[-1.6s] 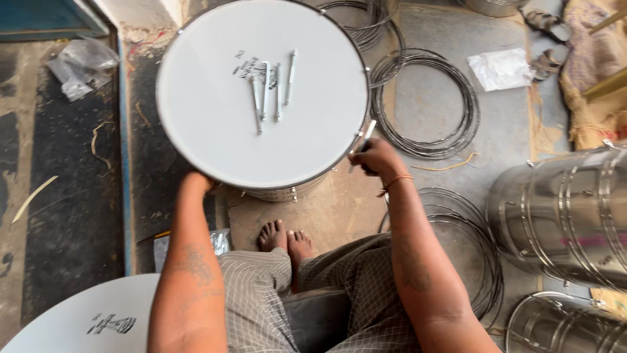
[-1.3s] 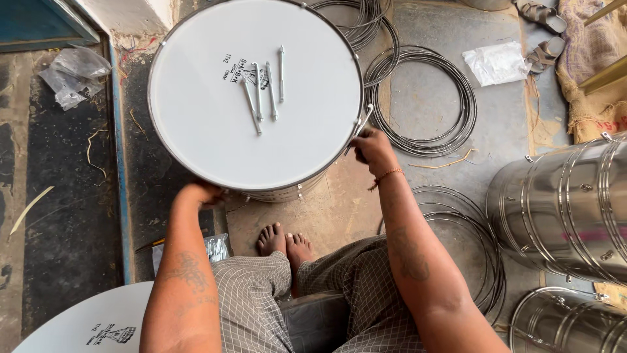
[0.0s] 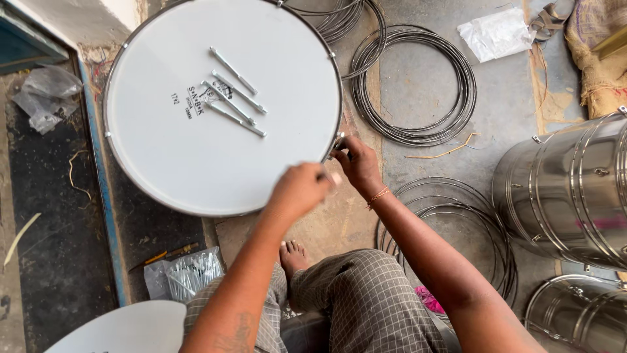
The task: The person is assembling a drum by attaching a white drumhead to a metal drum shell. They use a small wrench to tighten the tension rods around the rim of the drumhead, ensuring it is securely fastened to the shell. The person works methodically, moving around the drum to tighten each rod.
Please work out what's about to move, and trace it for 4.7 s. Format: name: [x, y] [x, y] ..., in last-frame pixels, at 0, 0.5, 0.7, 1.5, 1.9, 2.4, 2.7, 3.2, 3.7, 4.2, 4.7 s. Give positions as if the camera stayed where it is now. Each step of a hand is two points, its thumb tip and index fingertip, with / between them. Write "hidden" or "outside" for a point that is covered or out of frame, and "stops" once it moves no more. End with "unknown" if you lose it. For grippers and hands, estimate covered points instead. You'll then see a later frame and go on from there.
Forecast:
left hand: [338, 180]/[323, 191] [337, 138]/[324, 133] stops
right hand: [332, 152]/[339, 147] [338, 159]/[343, 153] [337, 171]/[339, 167] [328, 166]/[332, 162] [328, 162]/[333, 153] [326, 161]/[334, 152] [325, 160]/[335, 151] [328, 158]/[333, 148] [328, 161]/[335, 147] [328, 160]/[335, 147] [333, 159]/[337, 145]

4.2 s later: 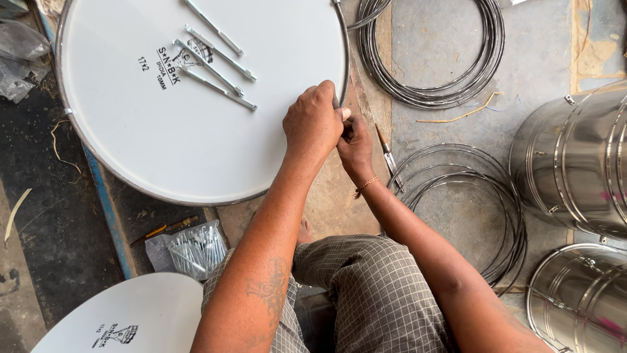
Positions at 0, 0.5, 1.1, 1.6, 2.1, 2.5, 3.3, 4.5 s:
right hand: [333, 134]/[341, 120] [339, 133]/[343, 117] [328, 137]/[337, 124] [332, 132]/[340, 120] [333, 136]/[341, 119] [333, 136]/[342, 120] [335, 136]/[345, 106] [341, 128]/[339, 118]

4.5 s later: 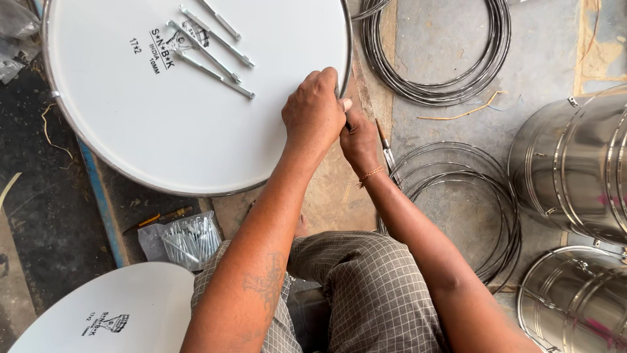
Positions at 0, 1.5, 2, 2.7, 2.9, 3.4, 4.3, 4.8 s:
silver hooked tension rod: [215, 14] [215, 14] outside [251, 64] [236, 65] [227, 63] [240, 74] [372, 41]
left hand: [348, 99]/[330, 94] [336, 88]/[330, 83] [207, 53]/[200, 65] [240, 69]/[239, 73] [219, 61]/[222, 69] [209, 63]/[215, 70] [226, 73]/[231, 84] [81, 112]/[43, 111]
right hand: [343, 119]/[340, 109] [363, 113]/[369, 103] [269, 21]/[287, 17] [283, 131]/[270, 97] [297, 115]/[273, 91] [294, 115]/[269, 93] [252, 115]/[262, 90] [339, 76]/[348, 73]

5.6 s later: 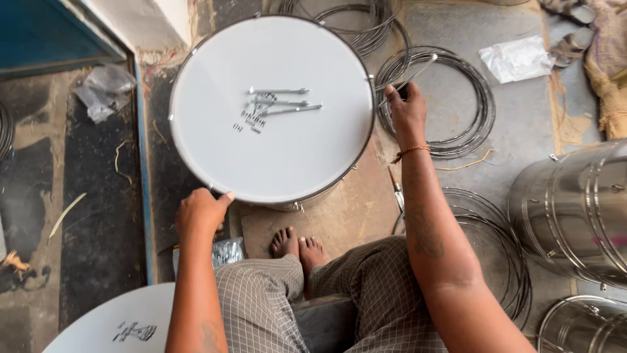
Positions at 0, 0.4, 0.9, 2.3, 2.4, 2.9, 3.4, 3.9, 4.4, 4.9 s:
drum with white drumhead: [271, 111] [256, 103] [258, 96] stops
silver hooked tension rod: [408, 80] [394, 84] [358, 154] hidden hidden hidden hidden hidden hidden hidden
left hand: [230, 190]/[217, 203] [339, 148]/[329, 146] [343, 123]/[335, 128] [353, 143]/[344, 138] stops
right hand: [384, 87]/[393, 92] [381, 94]/[385, 103] [353, 155]/[361, 153] [342, 173]/[345, 174] [340, 173]/[344, 171] [339, 169]/[342, 162] [340, 163]/[346, 158] [338, 162]/[345, 157] [339, 163]/[347, 155] [342, 162]/[349, 151]

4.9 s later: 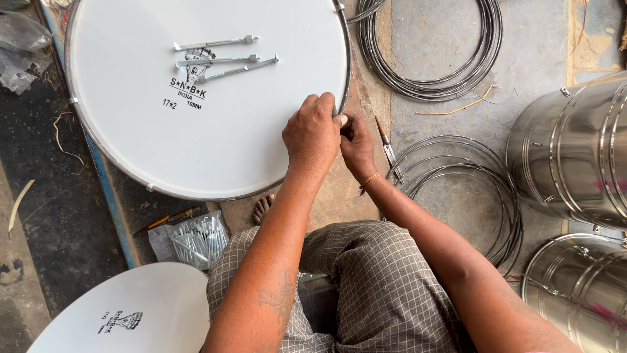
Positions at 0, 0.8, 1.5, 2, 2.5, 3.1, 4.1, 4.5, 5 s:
silver hooked tension rod: [238, 70] [238, 70] [238, 70] [238, 70] [238, 70] [238, 70] [255, 121] [217, 104] [214, 102]
left hand: [344, 119]/[328, 117] [343, 120]/[327, 115] [342, 117]/[325, 112] [342, 118]/[325, 114] [340, 118]/[325, 116] [341, 115]/[330, 112] [270, 128]/[255, 118] [225, 103]/[227, 106] [222, 100]/[224, 106]
right hand: [334, 131]/[341, 117] [344, 128]/[347, 106] [334, 134]/[344, 128] [336, 131]/[340, 127] [333, 128]/[337, 125] [335, 130]/[338, 127] [270, 103]/[276, 95] [266, 143]/[251, 108] [283, 129]/[258, 100]

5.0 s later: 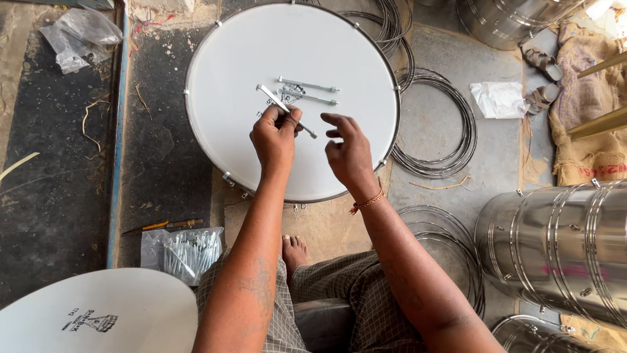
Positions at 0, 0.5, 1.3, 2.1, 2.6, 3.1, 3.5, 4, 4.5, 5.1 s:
drum with white drumhead: [292, 103] [292, 103] [292, 103] [278, 94] stops
silver hooked tension rod: [287, 111] [300, 115] [326, 125] [382, 161] [402, 109] [375, 145] [362, 155] [358, 156] [356, 149] [343, 163]
left hand: [299, 110]/[297, 115] [310, 116]/[306, 119] [327, 137]/[316, 138] [187, 141]/[183, 146] [326, 209]/[315, 223] [362, 125]/[352, 140] [368, 141]/[358, 146] [364, 157]/[361, 146] [366, 152]/[358, 145] [372, 147]/[362, 143]
right hand: [335, 145]/[324, 118] [310, 150]/[322, 139] [319, 130]/[322, 130] [380, 148]/[382, 146] [407, 100]/[417, 107] [369, 152]/[377, 150] [362, 160]/[369, 152] [355, 162]/[360, 152] [354, 179]/[350, 174] [338, 173]/[343, 170]

